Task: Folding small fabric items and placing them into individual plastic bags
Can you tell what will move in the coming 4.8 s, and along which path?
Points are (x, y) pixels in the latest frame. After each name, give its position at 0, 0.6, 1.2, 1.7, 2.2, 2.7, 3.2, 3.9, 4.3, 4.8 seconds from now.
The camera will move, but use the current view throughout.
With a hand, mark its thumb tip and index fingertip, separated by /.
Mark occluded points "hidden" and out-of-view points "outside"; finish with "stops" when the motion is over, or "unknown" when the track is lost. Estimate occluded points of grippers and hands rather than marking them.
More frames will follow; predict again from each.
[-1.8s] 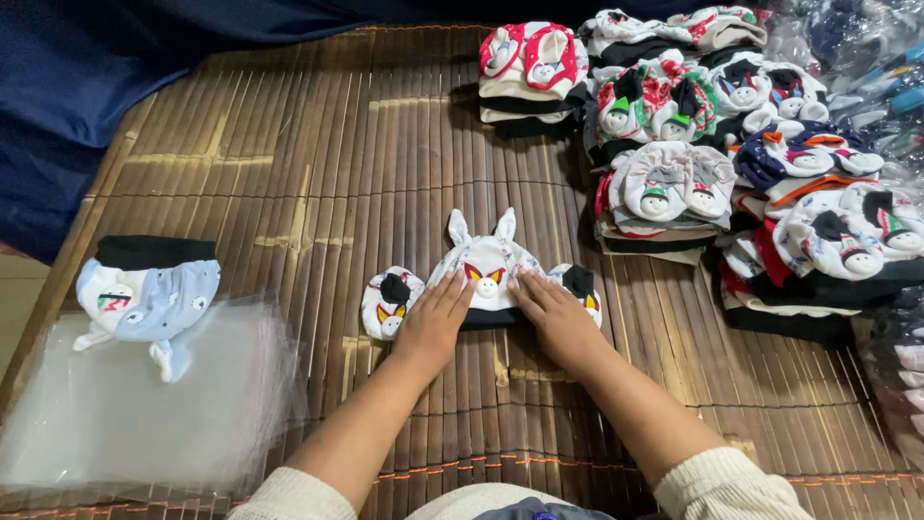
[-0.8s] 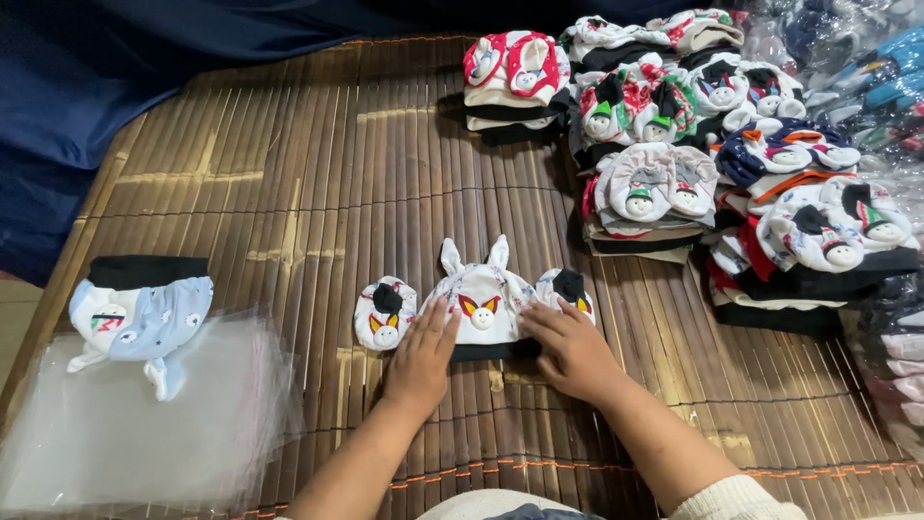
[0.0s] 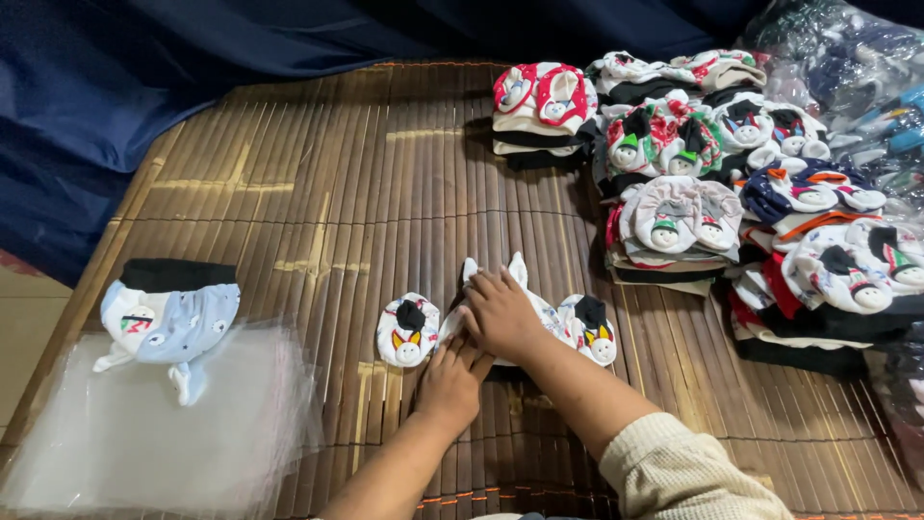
white baby bootie with animal face: (589, 329) (574, 314) (598, 328) (539, 339) (540, 350) (544, 371) (553, 372) stops
white baby bootie with animal face: (409, 329) (409, 329) (409, 329) (409, 329) (409, 329) (409, 329) (409, 329) (409, 329) (407, 324) (431, 303)
left hand: (483, 369)/(497, 350) (479, 362)/(512, 338) (524, 342)/(516, 341) (503, 318)/(512, 306) (518, 315)/(531, 310) (501, 339)/(511, 332) (466, 348)/(470, 332) (462, 370)/(469, 342) (452, 375)/(452, 363) (465, 382)/(462, 376)
right hand: (460, 309)/(467, 288) (571, 355)/(561, 312) (616, 345)/(610, 329) (553, 376)/(545, 348) (531, 375)/(530, 357) (553, 368)/(544, 345) (569, 373)/(552, 347) (437, 377)/(438, 336) (407, 369)/(404, 326) (442, 321)/(444, 300)

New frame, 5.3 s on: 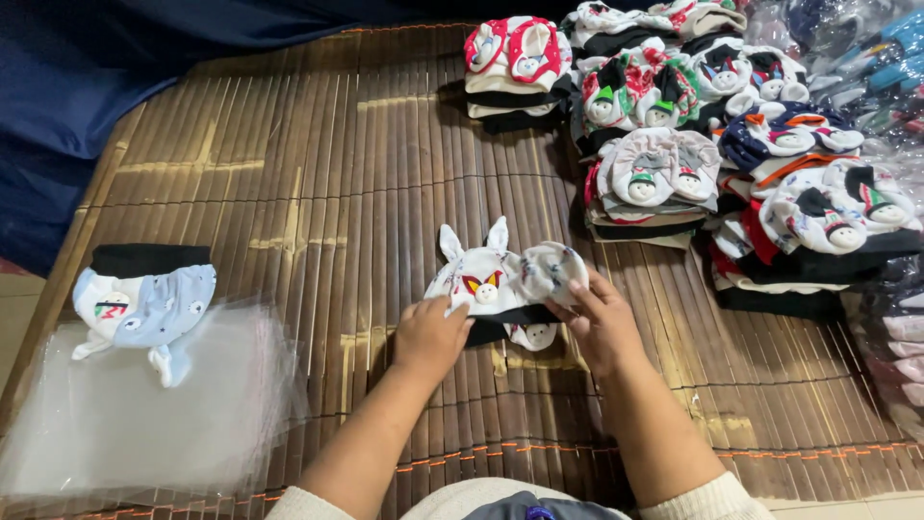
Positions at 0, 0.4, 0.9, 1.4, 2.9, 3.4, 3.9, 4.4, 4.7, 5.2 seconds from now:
white baby bootie with animal face: (553, 273) (481, 316) (466, 340) (462, 349) stops
left hand: (471, 323)/(467, 308) (457, 297)/(462, 288) (464, 317)/(466, 297) (440, 327)/(454, 323) (433, 328)/(434, 338) (433, 336)/(439, 338) (417, 338)/(433, 330) (476, 295)/(476, 267) (476, 303)/(471, 268) (457, 308)/(439, 271)
right hand: (573, 280)/(572, 266) (478, 354)/(456, 337) (474, 357)/(460, 336) (537, 339)/(524, 315) (549, 329)/(545, 326) (548, 339)/(546, 328) (549, 339)/(542, 328) (503, 293)/(500, 263) (483, 306)/(483, 273) (513, 296)/(518, 262)

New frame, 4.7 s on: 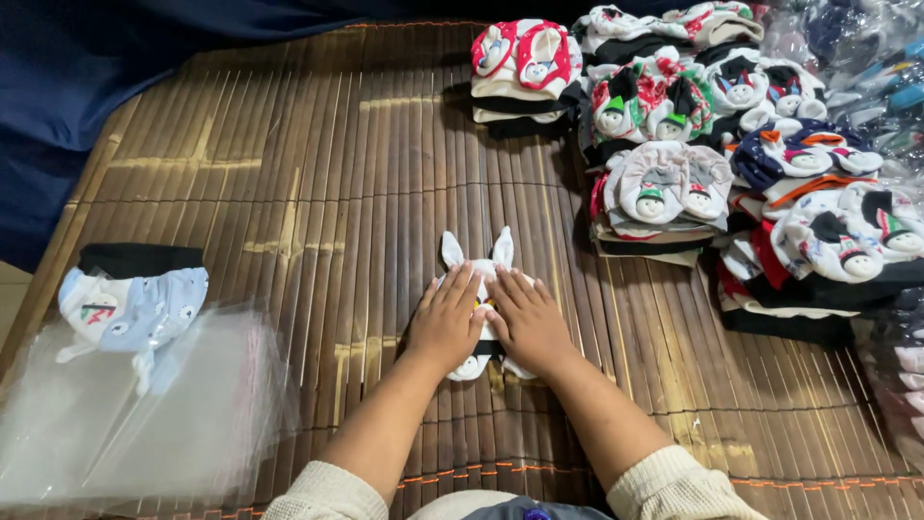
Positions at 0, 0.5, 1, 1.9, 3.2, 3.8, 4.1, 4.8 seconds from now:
white baby hat with ears and black brim: (484, 296) (484, 296) (484, 304) (496, 301) (480, 319) stops
clear plastic bag: hidden hidden hidden hidden hidden (100, 414) (105, 414) (231, 394)
left hand: (481, 311)/(477, 275) (462, 315)/(444, 277) (440, 327)/(426, 329) (450, 317)/(438, 300) (449, 338)/(429, 294) (106, 450)/(8, 470) (63, 456)/outside (225, 447)/(225, 430)
right hand: (489, 314)/(489, 281) (520, 305)/(526, 271) (547, 326)/(558, 318) (554, 321)/(562, 308) (495, 323)/(494, 289) (500, 329)/(501, 294) (503, 329)/(503, 296) (367, 414)/(348, 347)

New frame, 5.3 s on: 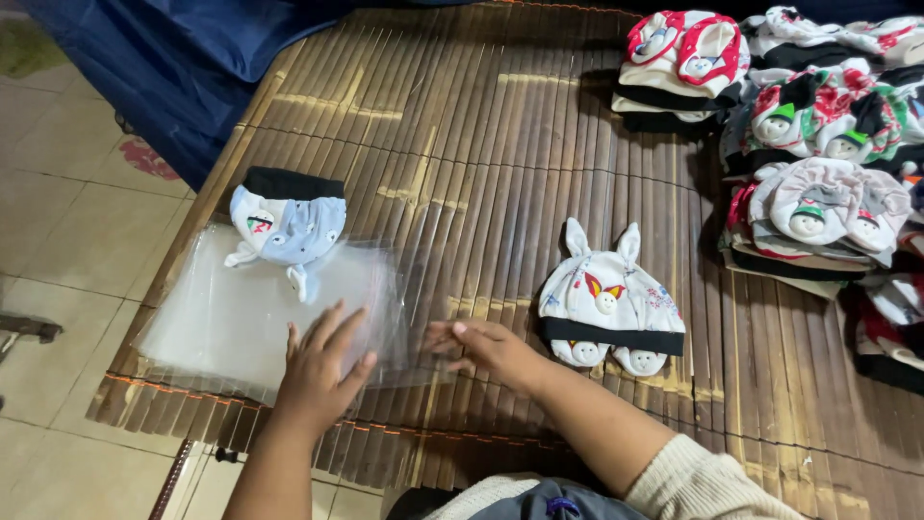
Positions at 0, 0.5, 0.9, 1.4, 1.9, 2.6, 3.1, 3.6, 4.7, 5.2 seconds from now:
white baby hat with ears and black brim: (608, 296) (608, 296) (608, 296) (608, 296) (668, 298) (683, 293) (661, 277) (662, 287) (728, 284) (727, 285)
white baby bootie with animal face: (641, 360) (641, 360) (641, 360) (641, 360) (724, 351) (747, 337) hidden hidden hidden hidden
white baby bootie with animal face: (580, 352) (580, 352) (580, 352) (580, 352) (644, 359) (666, 357) hidden hidden hidden hidden
clear plastic bag: (397, 318) (462, 287) (458, 293) (458, 290) (473, 304) (467, 296) (467, 296) (468, 299) (487, 265) (488, 267)
left hand: (372, 356)/(363, 313) (474, 324)/(449, 294) (484, 313)/(452, 282) (484, 308)/(451, 278) (541, 317)/(540, 275) (612, 326)/(634, 321) (613, 333)/(617, 329) (569, 321)/(556, 293) (518, 302)/(515, 274) (530, 305)/(530, 302)
right hand: (458, 327)/(430, 328) (567, 319)/(562, 286) (649, 315)/(687, 323) (646, 329)/(667, 323) (713, 313)/(736, 301) (685, 333)/(715, 307) (643, 336)/(642, 300) (616, 360)/(618, 316) (703, 349)/(703, 308) (703, 351)/(703, 310)

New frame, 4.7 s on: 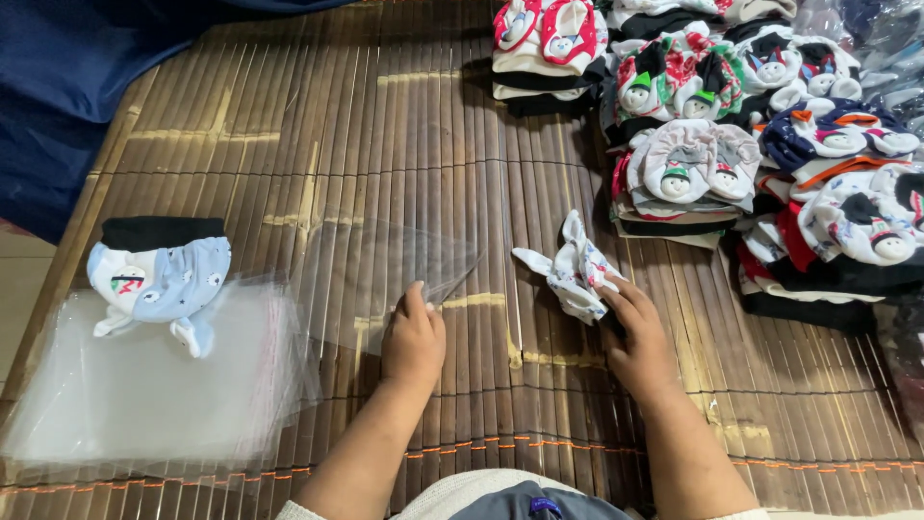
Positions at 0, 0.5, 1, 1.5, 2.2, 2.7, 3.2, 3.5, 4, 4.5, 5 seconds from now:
white baby hat with ears and black brim: (580, 277) (579, 279) (575, 293) (522, 353) (554, 310) (511, 318) (512, 322) (517, 307) (519, 288) (507, 292) (506, 287)
clear plastic bag: (387, 282) (387, 284) (403, 271) (436, 258) (433, 260) (453, 275) (460, 278) (474, 277) (513, 293) stops
left hand: (427, 313)/(418, 286) (438, 314)/(437, 311) (431, 311)/(427, 302) (449, 329)/(452, 296) (464, 338)/(471, 303) (489, 344)/(504, 330) (497, 349)/(511, 310) (520, 358)/(536, 318) (550, 393)/(577, 356) (543, 390)/(566, 352) (535, 398)/(560, 367)
right hand: (603, 325)/(595, 287) (604, 327)/(595, 289) (602, 343)/(589, 300) (589, 394)/(553, 351) (580, 324)/(584, 295) (535, 361)/(532, 322) (531, 393)/(543, 316) (561, 363)/(564, 318) (540, 342)/(554, 302) (528, 371)/(536, 320) (521, 383)/(512, 331)

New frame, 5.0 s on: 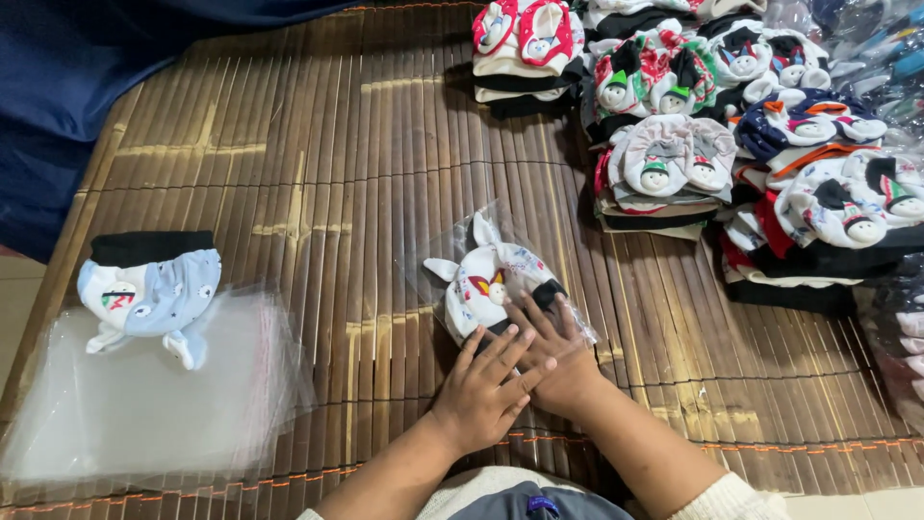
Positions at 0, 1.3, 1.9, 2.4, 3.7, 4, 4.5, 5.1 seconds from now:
white baby hat with ears and black brim: (495, 286) (470, 264) (465, 257) (468, 257) (468, 254) (475, 261) (489, 269) (489, 269)
white baby bootie with animal face: hidden hidden hidden (515, 300) (513, 302) (518, 313) (521, 337) (521, 337)
white baby bootie with animal face: hidden hidden (465, 315) (463, 314) (459, 310) (461, 316) (481, 339) (481, 339)
clear plastic bag: (500, 289) (476, 285) (475, 284) (477, 288) (478, 293) (485, 301) (492, 323) (492, 323)
left hand: (527, 394)/(550, 362) (556, 349)/(559, 311) (548, 354)/(551, 316) (538, 372)/(542, 330) (421, 312)/(408, 295) (418, 316)/(406, 291) (485, 279)/(479, 239) (481, 293)/(479, 242)
right hand: (515, 380)/(503, 329) (469, 333)/(465, 303) (463, 332)/(454, 299) (510, 353)/(492, 324) (546, 297)/(545, 302) (557, 307)/(558, 311) (522, 266)/(523, 240) (488, 278)/(492, 241)

